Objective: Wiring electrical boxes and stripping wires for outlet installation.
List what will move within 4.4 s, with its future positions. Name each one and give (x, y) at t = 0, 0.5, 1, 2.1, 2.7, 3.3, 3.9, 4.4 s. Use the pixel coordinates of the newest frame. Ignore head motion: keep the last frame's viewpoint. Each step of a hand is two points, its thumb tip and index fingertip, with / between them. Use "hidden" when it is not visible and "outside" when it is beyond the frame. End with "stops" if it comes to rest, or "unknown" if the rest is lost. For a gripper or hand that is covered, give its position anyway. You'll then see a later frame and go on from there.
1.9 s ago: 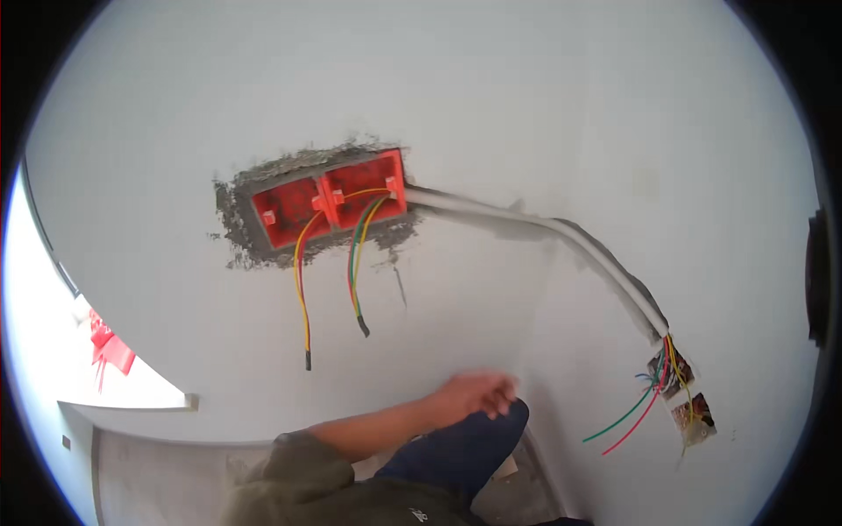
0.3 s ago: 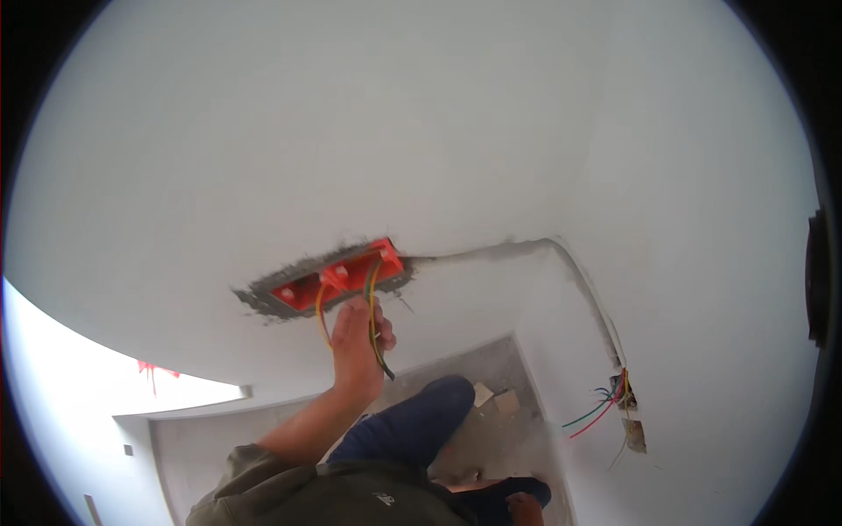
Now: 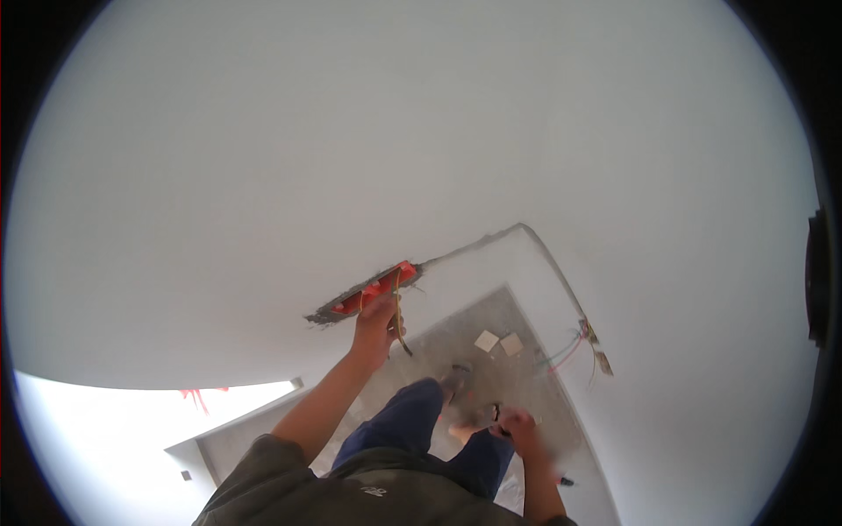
green, red and yellow wire bundle: (399, 316) (400, 311) (407, 315) (388, 316) (387, 323) (390, 321) (398, 318) (387, 302)
roll of black electrical tape: (500, 423) hidden hidden hidden hidden hidden hidden (404, 312)
left hand: (394, 303)/(397, 301) (398, 317)/(403, 318) (399, 280)/(401, 294) (387, 287)/(389, 298) (391, 286)/(398, 292) (390, 289)/(387, 295) (384, 292)/(395, 299) (390, 297)/(390, 304)
right hand: (501, 418)/(499, 415) (410, 288)/(417, 300) (401, 288)/(409, 285) (399, 272)/(399, 289) (402, 278)/(408, 286) (400, 276)/(401, 289) (403, 279)/(399, 295) (403, 279)/(395, 283)

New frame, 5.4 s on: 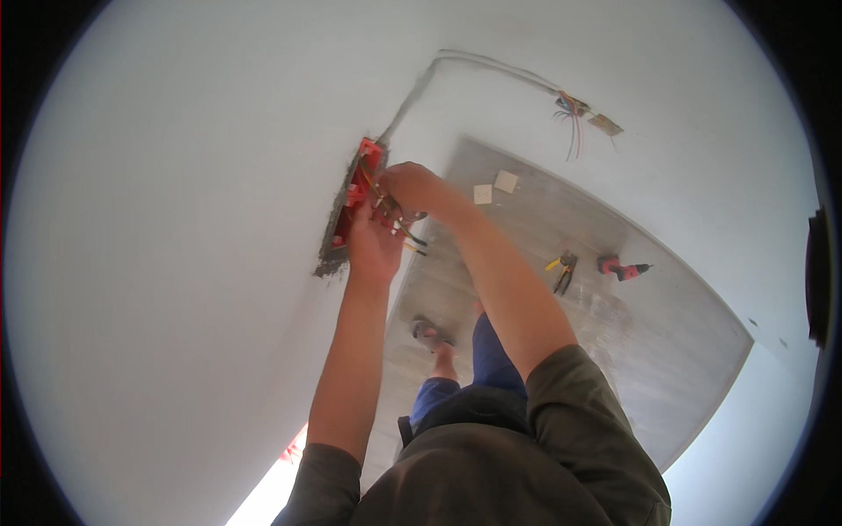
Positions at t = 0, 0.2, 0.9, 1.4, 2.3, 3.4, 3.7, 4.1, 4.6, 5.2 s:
green, red and yellow wire bundle: (391, 213) (395, 202) (399, 202) (393, 207) (381, 251) (401, 211) (387, 222) (384, 217) (370, 245) (407, 221)
roll of black electrical tape: (413, 213) hidden hidden hidden hidden (455, 266) (445, 285) (456, 289) (396, 219) (399, 213)
left hand: (369, 197)/(382, 189) (367, 186)/(379, 170) (373, 180)/(383, 169) (383, 180)/(383, 171) (368, 213)/(374, 211) (389, 201)/(399, 191) (374, 208)/(393, 204) (387, 215)/(402, 211) (361, 257)/(376, 242) (370, 264)/(351, 232)
right hand: (385, 195)/(388, 202) (382, 181)/(390, 191) (387, 192)/(399, 190) (392, 201)/(407, 213) (395, 242)/(404, 241) (426, 244)/(445, 258) (419, 268)/(432, 278) (427, 272)/(432, 283) (376, 192)/(360, 183) (364, 192)/(351, 195)

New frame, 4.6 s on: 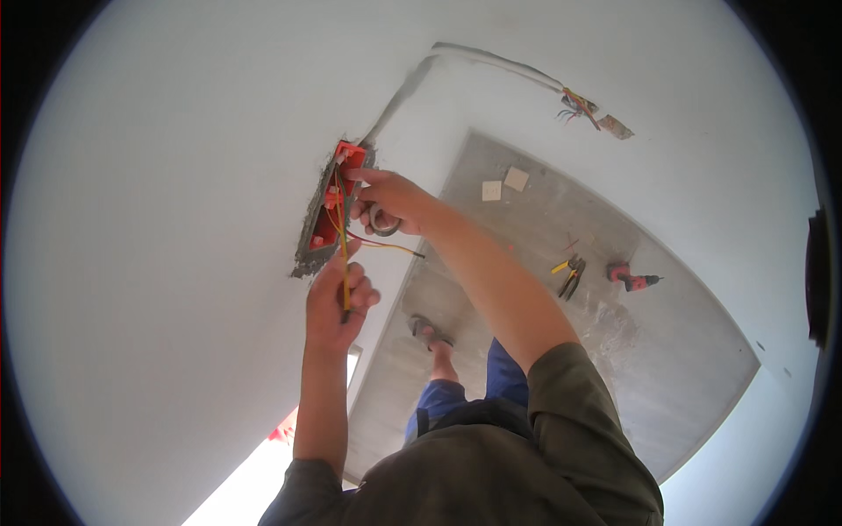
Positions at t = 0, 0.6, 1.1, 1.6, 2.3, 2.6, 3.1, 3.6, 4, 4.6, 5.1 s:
green, red and yellow wire bundle: (343, 250) (379, 229) stops
red and yellow wire pair: (375, 243) (375, 243) (375, 243) (346, 258) (377, 263) (372, 263) (343, 242) (328, 251) (329, 238) (352, 169) (354, 166)
roll of black electrical tape: (383, 220) (384, 214) (384, 205) (384, 207) (384, 211) (384, 210) (392, 212) (396, 211) (399, 210) (404, 209) (434, 185)
left hand: (338, 260)/(356, 244) (353, 264)/(336, 231) (367, 265)/(345, 252) (353, 256)/(333, 242) (352, 243)/(335, 219) (343, 238)/(335, 216) (355, 243)/(334, 229) (353, 275)/(328, 247) (352, 262)/(336, 235) (356, 261)/(334, 239) (376, 258)/(387, 231)
right hand: (362, 192)/(349, 181) (349, 192)/(338, 194) (346, 189)/(339, 196) (346, 185)/(344, 198) (351, 192)/(348, 201) (350, 190)/(346, 199) (358, 191)/(358, 196) (353, 193)/(358, 193) (362, 174)/(368, 171) (366, 176)/(364, 184) (385, 182)/(391, 191)

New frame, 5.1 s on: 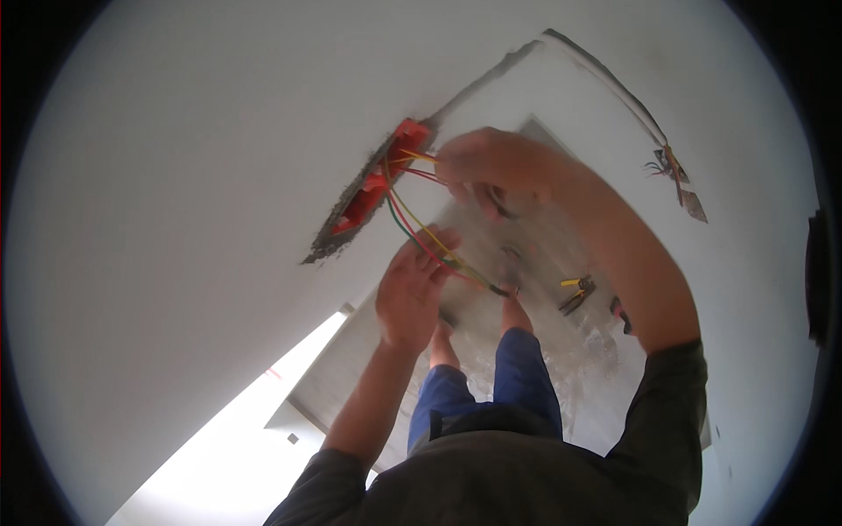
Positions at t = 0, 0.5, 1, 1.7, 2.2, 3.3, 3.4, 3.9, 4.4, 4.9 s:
green, red and yellow wire bundle: (428, 243) (385, 246) (436, 214) (438, 216) (433, 175) (400, 161) (398, 174) (378, 188) (385, 174) (382, 182)
red and yellow wire pair: (420, 164) (442, 148) (413, 209) stops
roll of black electrical tape: (500, 201) (544, 186) (504, 220) (488, 279) hidden (412, 209) hidden hidden hidden hidden
left hand: (406, 258)/(426, 227) (376, 258)/(406, 238) (444, 231)/(467, 234) (432, 279)/(452, 288) (424, 222)/(432, 206) (372, 192)/(381, 191) (377, 186)/(387, 189) (374, 195)/(382, 195) (380, 204)/(378, 198) (379, 200)/(394, 208)
right hand: (444, 179)/(447, 189) (474, 167)/(481, 174) (487, 193)/(488, 183) (437, 257)/(439, 261) (446, 198)/(441, 195) (400, 167)/(386, 158) (409, 171)/(396, 157) (391, 179)/(390, 166) (405, 167)/(398, 153) (402, 182)/(408, 164)

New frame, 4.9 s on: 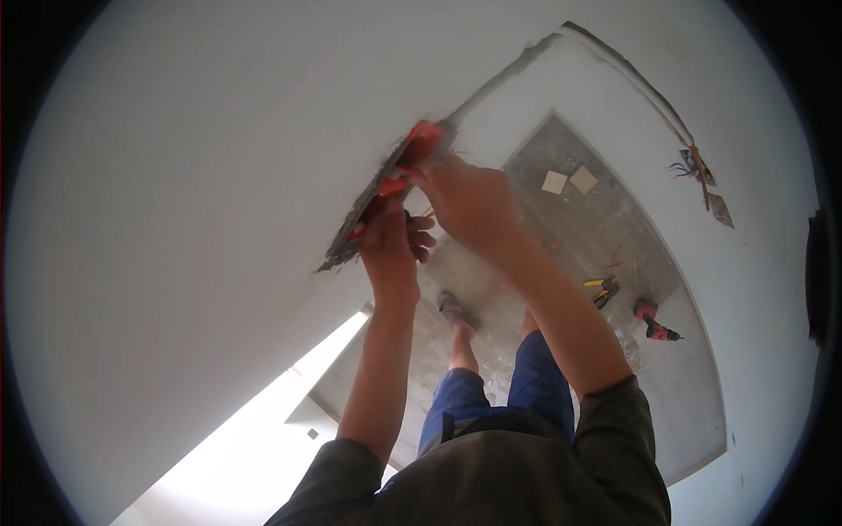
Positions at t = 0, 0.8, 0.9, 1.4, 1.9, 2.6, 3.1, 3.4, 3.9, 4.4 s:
green, red and yellow wire bundle: (395, 187) (384, 234) (384, 237) (370, 259) (375, 262) (384, 242) (382, 241) (370, 248) (379, 250) (379, 250)
red and yellow wire pair: (429, 214) (429, 214) (429, 214) (429, 214) (429, 214) (429, 214) (429, 214) (429, 214) (429, 214) (422, 175)
roll of black electrical tape: hidden hidden hidden hidden hidden hidden (450, 200) (462, 189) (523, 228) (578, 326)
left hand: (393, 205)/(409, 212) (395, 257)/(395, 283) (397, 257)/(397, 283) (365, 292)/(368, 315) (363, 302)/(374, 323) (422, 280)/(429, 243) (416, 286)/(426, 262) (384, 303)/(384, 281) (454, 244)/(448, 205) (434, 179)/(395, 139)
right hand: (415, 186)/(421, 167) (404, 171)/(415, 166) (397, 166)/(414, 166) (416, 154)/(415, 145) (441, 180)/(415, 149) (406, 178)/(409, 161) (410, 165)/(415, 170) (435, 135)/(438, 142) (515, 200)/(517, 222) (580, 296)/(574, 297)

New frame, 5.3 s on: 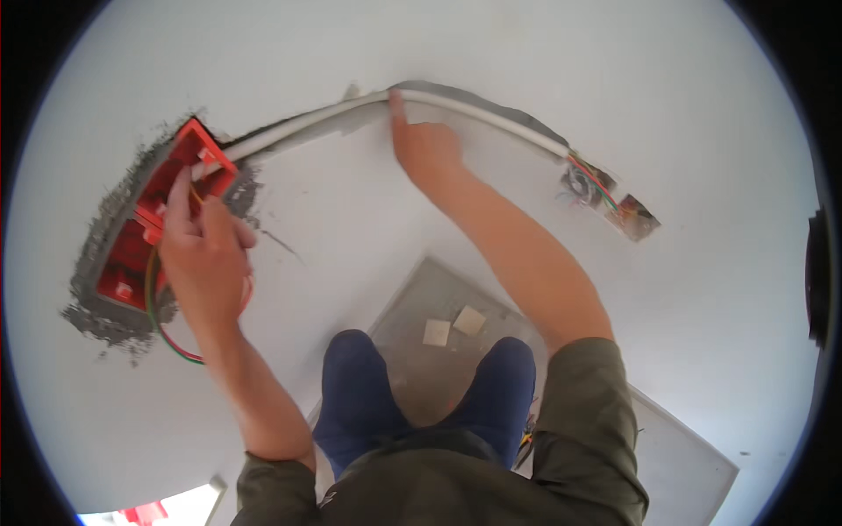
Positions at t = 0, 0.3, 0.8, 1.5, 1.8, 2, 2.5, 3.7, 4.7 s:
red and yellow wire pair: (246, 283) (255, 283) (244, 194) (248, 181) (249, 179) (248, 174) (236, 186) (229, 193) (247, 265)
left hand: (214, 203)/(198, 170) (212, 193)/(207, 158) (238, 217)/(201, 180) (254, 192)/(224, 164) (246, 204)/(222, 176) (253, 197)/(221, 173) (231, 212)/(218, 181) (230, 230)/(204, 184) (416, 387)/(420, 368)
right hand: (416, 143)/(400, 95) (407, 141)/(409, 93) (429, 130)/(431, 83) (428, 132)/(429, 83) (433, 130)/(432, 82) (431, 130)/(430, 82) (429, 130)/(430, 82) (424, 129)/(426, 82) (478, 339)/(478, 320)

